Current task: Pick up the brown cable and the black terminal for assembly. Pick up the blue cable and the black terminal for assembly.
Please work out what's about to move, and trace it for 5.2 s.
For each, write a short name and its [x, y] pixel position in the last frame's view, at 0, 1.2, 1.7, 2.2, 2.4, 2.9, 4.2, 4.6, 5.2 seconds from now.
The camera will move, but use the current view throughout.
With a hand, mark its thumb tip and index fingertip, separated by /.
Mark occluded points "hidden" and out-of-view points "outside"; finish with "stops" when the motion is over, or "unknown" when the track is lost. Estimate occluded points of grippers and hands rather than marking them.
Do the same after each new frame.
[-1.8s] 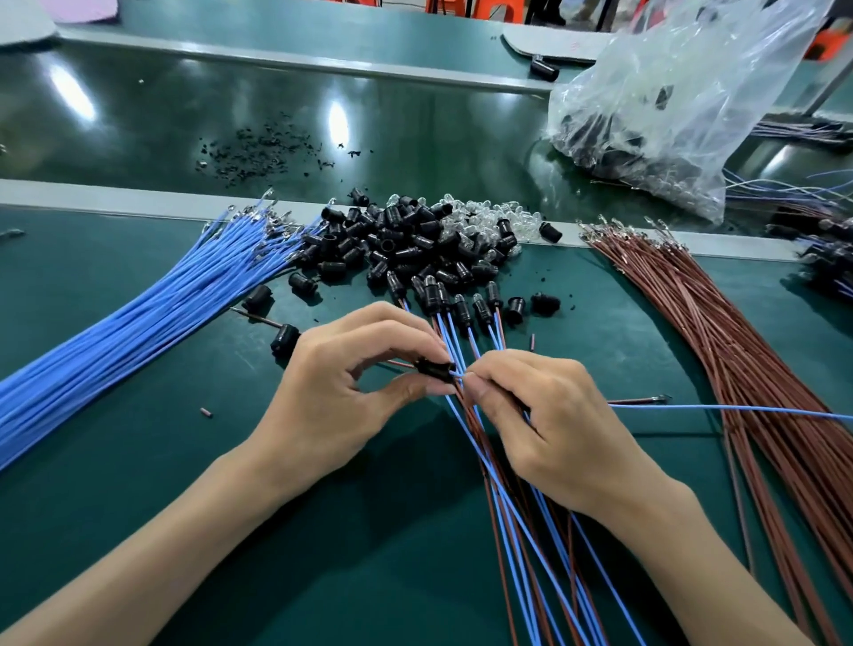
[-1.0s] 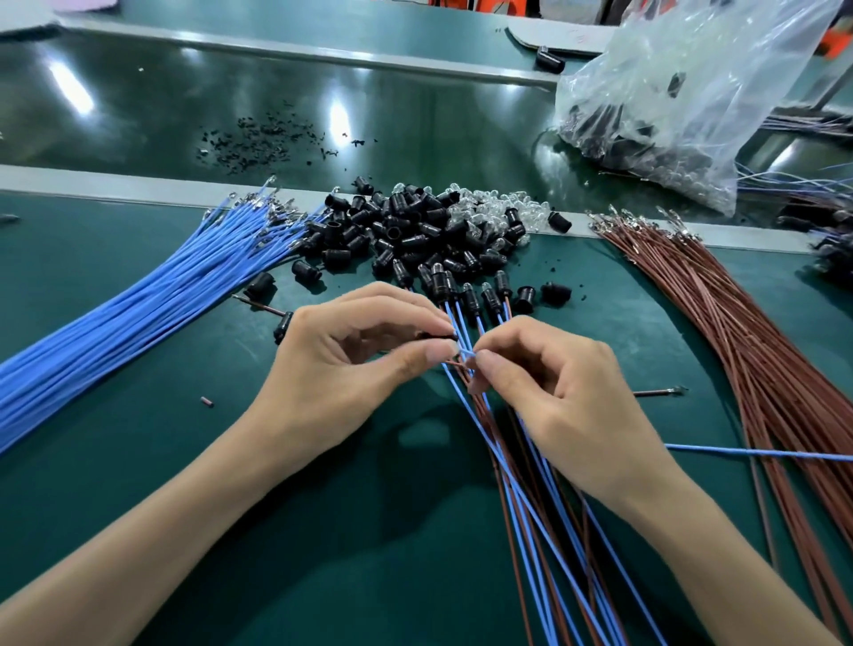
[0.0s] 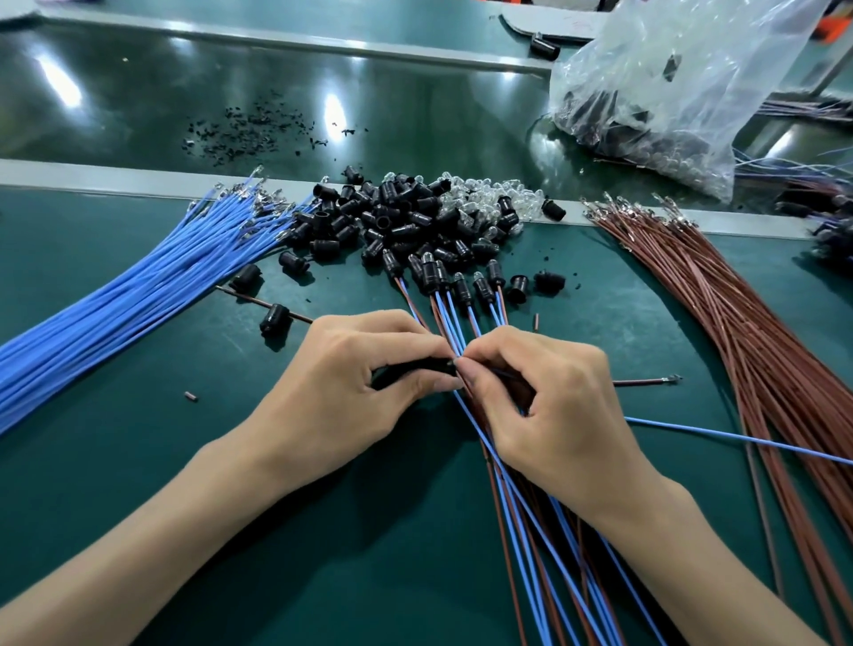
blue cable: [680, 428] [666, 427] [664, 423] [642, 427] [646, 431] [709, 402] [672, 317] [660, 321] [780, 284]
black terminal: [435, 365] [439, 368] [439, 338] [437, 355] [437, 357] [389, 310] [258, 261] [176, 298] [168, 269]
left hand: [460, 371]/[458, 356] [460, 376]/[459, 367] [453, 362]/[450, 338] [452, 383]/[450, 354] [456, 383]/[448, 360] [405, 317]/[400, 311] [272, 253]/[265, 267] [202, 322]/[157, 317] [153, 288]/[147, 281]
right hand: [464, 357]/[470, 369] [467, 368]/[464, 373] [479, 344]/[479, 351] [471, 353]/[472, 366] [469, 358]/[466, 365] [517, 335]/[514, 335] [652, 321]/[684, 313] [662, 318]/[695, 320] [780, 280]/[787, 274]

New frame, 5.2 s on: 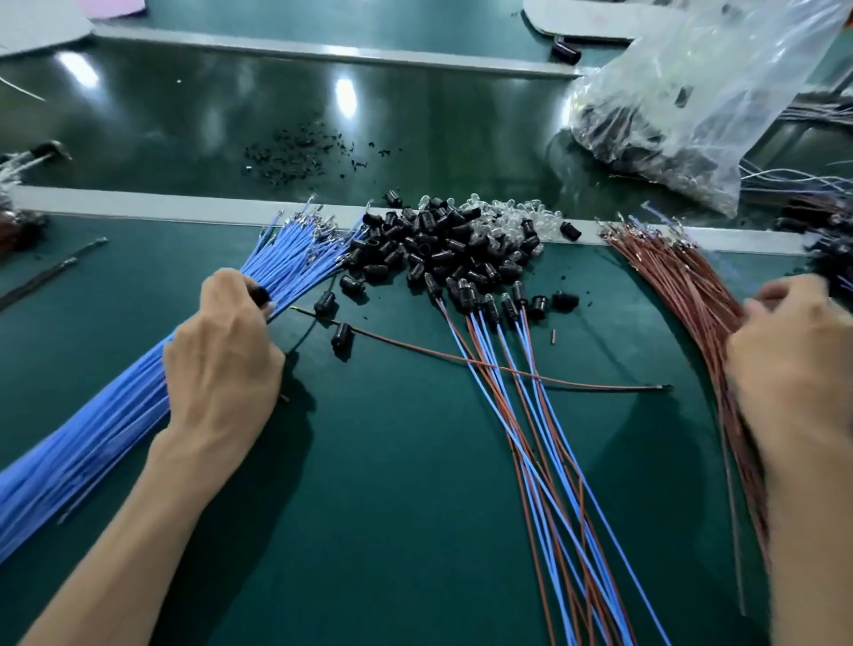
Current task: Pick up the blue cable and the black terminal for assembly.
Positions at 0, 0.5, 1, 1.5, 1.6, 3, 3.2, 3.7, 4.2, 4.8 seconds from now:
blue cable: [753, 313] [819, 370] stops
blue cable: [264, 309] [402, 407] [555, 328] [602, 316] [600, 320] [641, 336] [590, 319] [482, 416] [454, 424] [410, 409]
brown cable: [473, 362] [473, 362] [473, 362] [473, 362] [473, 362] [473, 362] [473, 362] [473, 362] [473, 362] [556, 312]
black terminal: [259, 296] [472, 426] [444, 403] [432, 376] [438, 375] [457, 387] [440, 373] [487, 412] [468, 391] [417, 344]
left hand: [247, 310]/[246, 307] [454, 390]/[472, 398] [448, 394]/[463, 403] [457, 375]/[452, 390] [461, 371]/[453, 393] [478, 379]/[462, 384] [453, 362]/[433, 371] [515, 405]/[513, 453] [490, 375]/[488, 422] [438, 336]/[436, 367]
right hand: [758, 306]/[765, 299] [468, 354]/[467, 404] [533, 320]/[509, 328] [559, 317]/[536, 336] [561, 319]/[543, 334] [485, 356]/[483, 375] [548, 319]/[525, 331] [492, 352]/[490, 378] [484, 362]/[467, 358] [557, 317]/[552, 315]

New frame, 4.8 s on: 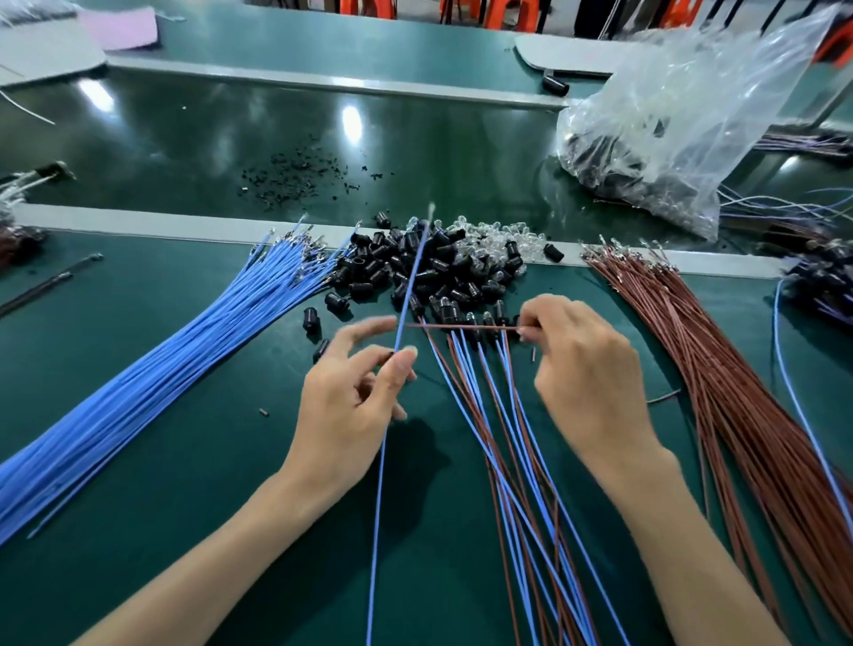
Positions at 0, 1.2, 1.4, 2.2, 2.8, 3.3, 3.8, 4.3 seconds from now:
blue cable: [385, 424] [419, 429] [432, 426] [435, 438] [423, 445] [429, 446] [410, 480] [411, 471]
brown cable: [533, 330] [543, 273] [557, 264] [533, 275] [529, 286] [525, 297] [505, 327] [457, 396]
black terminal: [395, 360] [413, 378] [437, 407] [449, 416] [438, 408] [445, 412] [446, 415] [443, 409]
left hand: [414, 351]/[414, 382] [430, 385]/[453, 401] [456, 425]/[470, 418] [463, 425]/[469, 419] [449, 413]/[469, 420] [461, 415]/[466, 433] [456, 423]/[473, 436] [451, 415]/[473, 433]
right hand: [535, 335]/[529, 333] [498, 341]/[493, 331] [504, 334]/[500, 329] [448, 368]/[461, 370] [442, 383]/[453, 392] [478, 341]/[478, 357] [502, 333]/[500, 338] [491, 341]/[475, 354]

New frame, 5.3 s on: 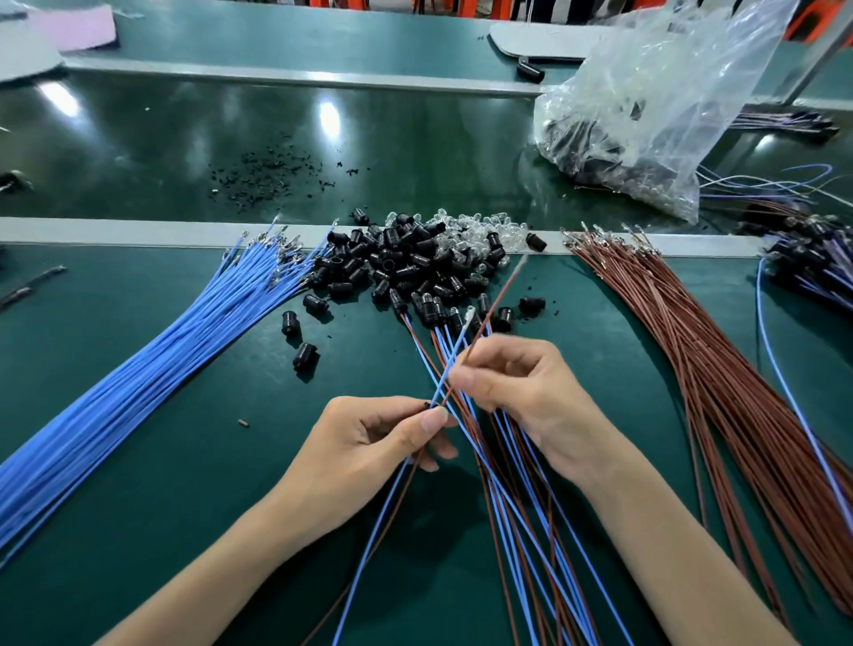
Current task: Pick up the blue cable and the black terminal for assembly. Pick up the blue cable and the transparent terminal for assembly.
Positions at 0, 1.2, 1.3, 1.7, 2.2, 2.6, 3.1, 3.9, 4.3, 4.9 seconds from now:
blue cable: [400, 480] [302, 515] [299, 506] [228, 440] [239, 428] [239, 421] [237, 423] [218, 431] stops
brown cable: [420, 456] [331, 510] [330, 506] [227, 459] [246, 441] [243, 437] [241, 439] [222, 435] stops
black terminal: [431, 409] [420, 399] [415, 396] [406, 367] [401, 373] [392, 373] [390, 373] [376, 374] [384, 383] [381, 380]
transparent terminal: hidden hidden hidden hidden [472, 262] [476, 278] [476, 354] [475, 344] [449, 373] [447, 364]
left hand: [441, 417]/[466, 425] [432, 407]/[449, 398] [428, 402]/[447, 397] [439, 367]/[424, 364] [442, 357]/[447, 350] [440, 355]/[444, 360] [443, 359]/[443, 372] [434, 358]/[434, 366] [445, 375]/[447, 383] [441, 372]/[439, 380]
right hand: [444, 382]/[461, 380] [462, 385]/[458, 366] [465, 379]/[460, 370] [471, 357]/[464, 358] [464, 266]/[469, 261] [483, 267]/[483, 269] [475, 354]/[469, 346] [476, 347]/[465, 329] [447, 381]/[445, 368] [450, 371]/[449, 367]

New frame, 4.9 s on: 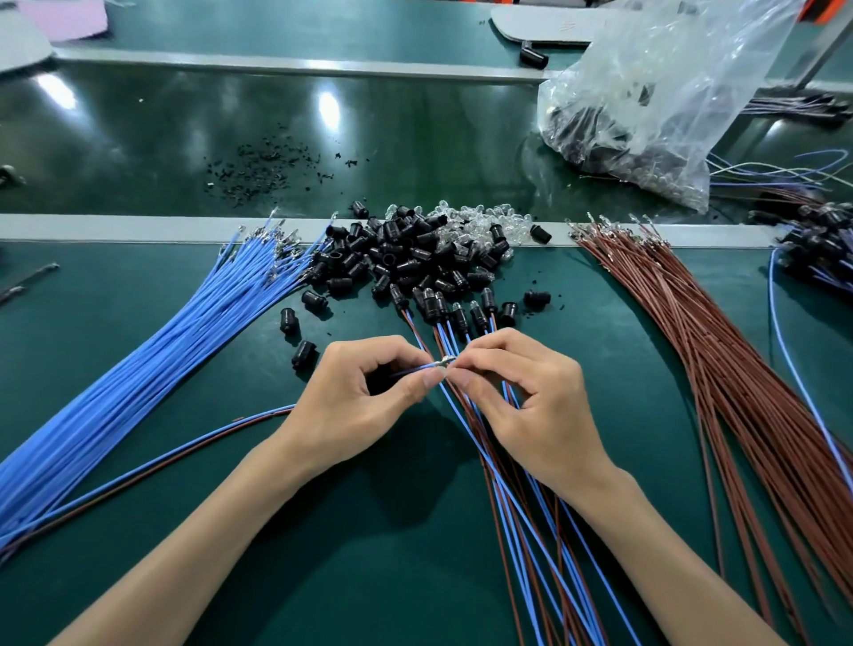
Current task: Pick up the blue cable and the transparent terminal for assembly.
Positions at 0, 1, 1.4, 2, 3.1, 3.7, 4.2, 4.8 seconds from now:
transparent terminal: [449, 362] [452, 371] [451, 374] [450, 372] [443, 366] [452, 367] [448, 367] [446, 382]
left hand: [444, 371]/[441, 379] [444, 372]/[442, 384] [446, 376]/[440, 391] [444, 378]/[437, 391] [438, 363]/[432, 381] [452, 369]/[453, 352] [439, 354]/[447, 364] [448, 373]/[446, 395]
right hand: [453, 369]/[452, 365] [452, 381]/[447, 362] [455, 390]/[451, 375] [451, 386]/[440, 358] [445, 375]/[437, 350] [450, 373]/[450, 350] [454, 372]/[460, 347] [449, 377]/[451, 361]

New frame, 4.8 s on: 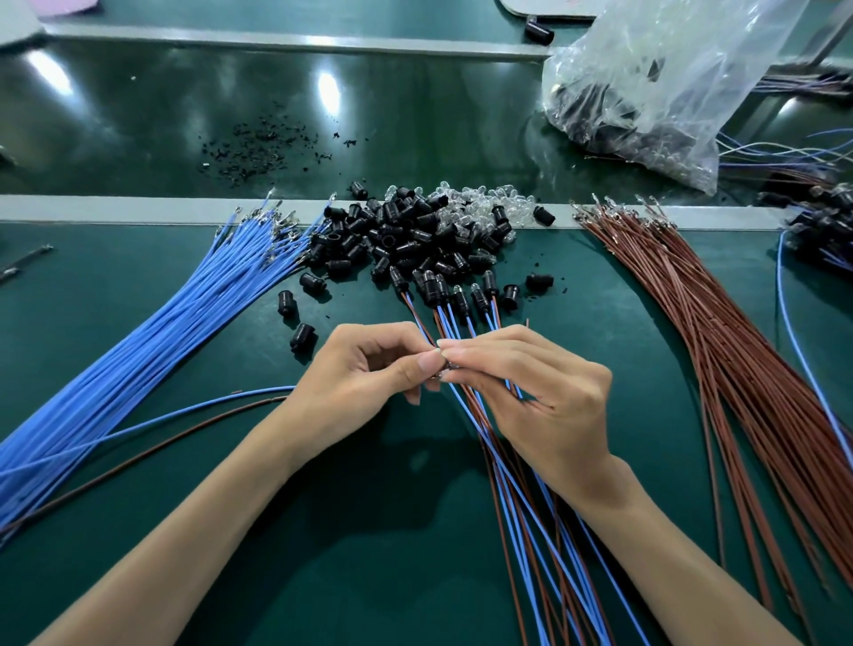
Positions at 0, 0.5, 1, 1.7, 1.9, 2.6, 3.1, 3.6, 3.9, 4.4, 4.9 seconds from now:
blue cable: [211, 402] [204, 394] [214, 394] [266, 370] [261, 376] [257, 370] [237, 371] [251, 372] [257, 372] [266, 371] [578, 460]
brown cable: [220, 417] [214, 414] [223, 410] [240, 411] [235, 409] [237, 411] [228, 410] [235, 411] [236, 409] [240, 407] [580, 457]
black terminal: hidden hidden hidden [425, 355] [425, 358] [431, 362] [435, 371] [439, 382] [453, 380] [484, 344] [464, 264]
transparent terminal: [446, 365] [443, 378] [447, 378] [494, 335] [482, 343] [468, 352] [453, 367] hidden hidden hidden hidden
left hand: [448, 355]/[446, 378] [440, 375]/[435, 395] [446, 372]/[445, 393] [424, 357]/[399, 367] [413, 351]/[397, 371] [439, 367]/[421, 352] [432, 368]/[424, 382] [430, 371]/[430, 398] [432, 370]/[421, 403] [426, 355]/[418, 387] [571, 431]/[598, 473]
right hand: [449, 360]/[451, 344] [446, 376]/[448, 356] [448, 375]/[445, 358] [494, 340]/[493, 322] [484, 350]/[483, 330] [474, 355]/[474, 342] [454, 372]/[453, 358] [426, 399]/[420, 359] [430, 385]/[430, 372] [465, 345]/[465, 337] [467, 276]/[461, 253]

